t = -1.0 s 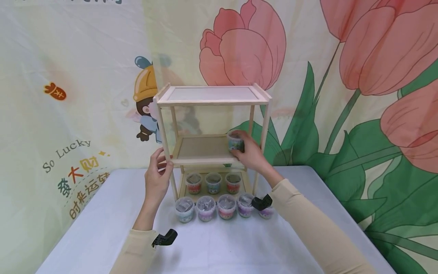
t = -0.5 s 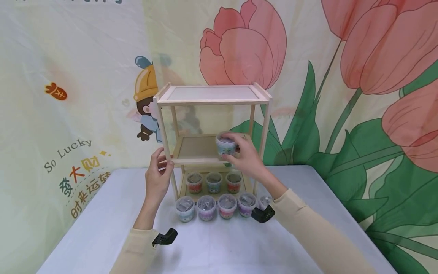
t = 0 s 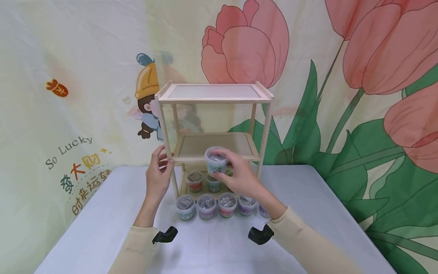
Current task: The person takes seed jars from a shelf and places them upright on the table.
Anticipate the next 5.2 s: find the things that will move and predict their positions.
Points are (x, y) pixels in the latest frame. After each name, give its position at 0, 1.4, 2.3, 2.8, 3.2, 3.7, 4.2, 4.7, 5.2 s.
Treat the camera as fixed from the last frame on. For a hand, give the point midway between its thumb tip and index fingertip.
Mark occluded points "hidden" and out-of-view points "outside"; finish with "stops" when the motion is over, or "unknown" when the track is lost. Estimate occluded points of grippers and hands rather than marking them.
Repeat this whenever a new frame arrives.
seed jar with teal label: (216, 161) (208, 206) (199, 221) (197, 225) stops
right hand: (210, 165) (202, 210) (195, 227) (192, 230) (189, 229) (191, 230) (200, 228) (211, 206) (207, 182)

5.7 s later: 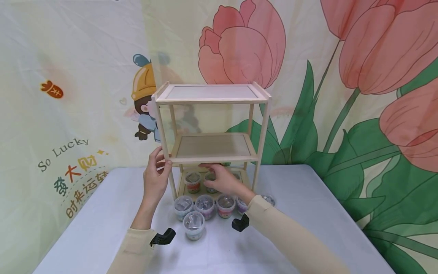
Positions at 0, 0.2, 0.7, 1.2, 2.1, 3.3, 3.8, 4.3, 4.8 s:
seed jar with pink label: (193, 182) (193, 182) (193, 182) (192, 181) (188, 179) (208, 185) (219, 197) (221, 212) (220, 222)
right hand: (200, 175) (196, 175) (189, 180) (186, 183) (183, 178) (205, 189) (215, 200) (217, 217) (216, 227)

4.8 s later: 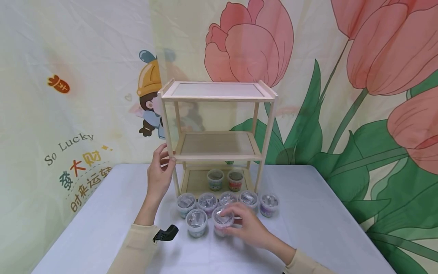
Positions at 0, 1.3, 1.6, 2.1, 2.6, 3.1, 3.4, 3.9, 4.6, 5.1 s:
right hand: (219, 225) (217, 228) (218, 228) (235, 215) (230, 184) (216, 175) (213, 176) (212, 182) (208, 178) (213, 178)

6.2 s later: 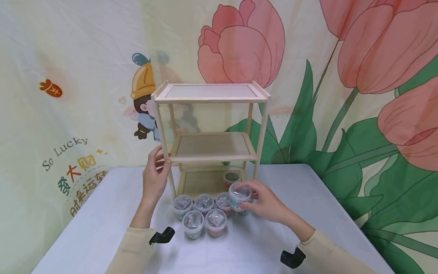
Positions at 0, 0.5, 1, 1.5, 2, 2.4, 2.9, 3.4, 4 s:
seed jar with teal label: (240, 196) (242, 211) (240, 222) stops
right hand: (236, 198) (238, 215) (236, 226) (234, 228) (234, 226) (235, 226) (248, 205) (228, 177) (227, 181)

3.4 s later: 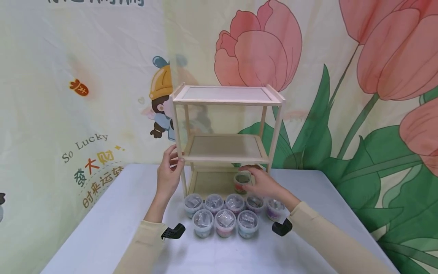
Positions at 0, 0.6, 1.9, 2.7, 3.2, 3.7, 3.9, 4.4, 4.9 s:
seed jar with red label: (242, 183) (241, 182) (236, 179) (258, 189) (274, 203) (276, 221) (274, 225) (271, 228) (270, 227)
right hand: (239, 179) (238, 182) (234, 178) (254, 192) (271, 205) (273, 223) (271, 226) (267, 231) (267, 231)

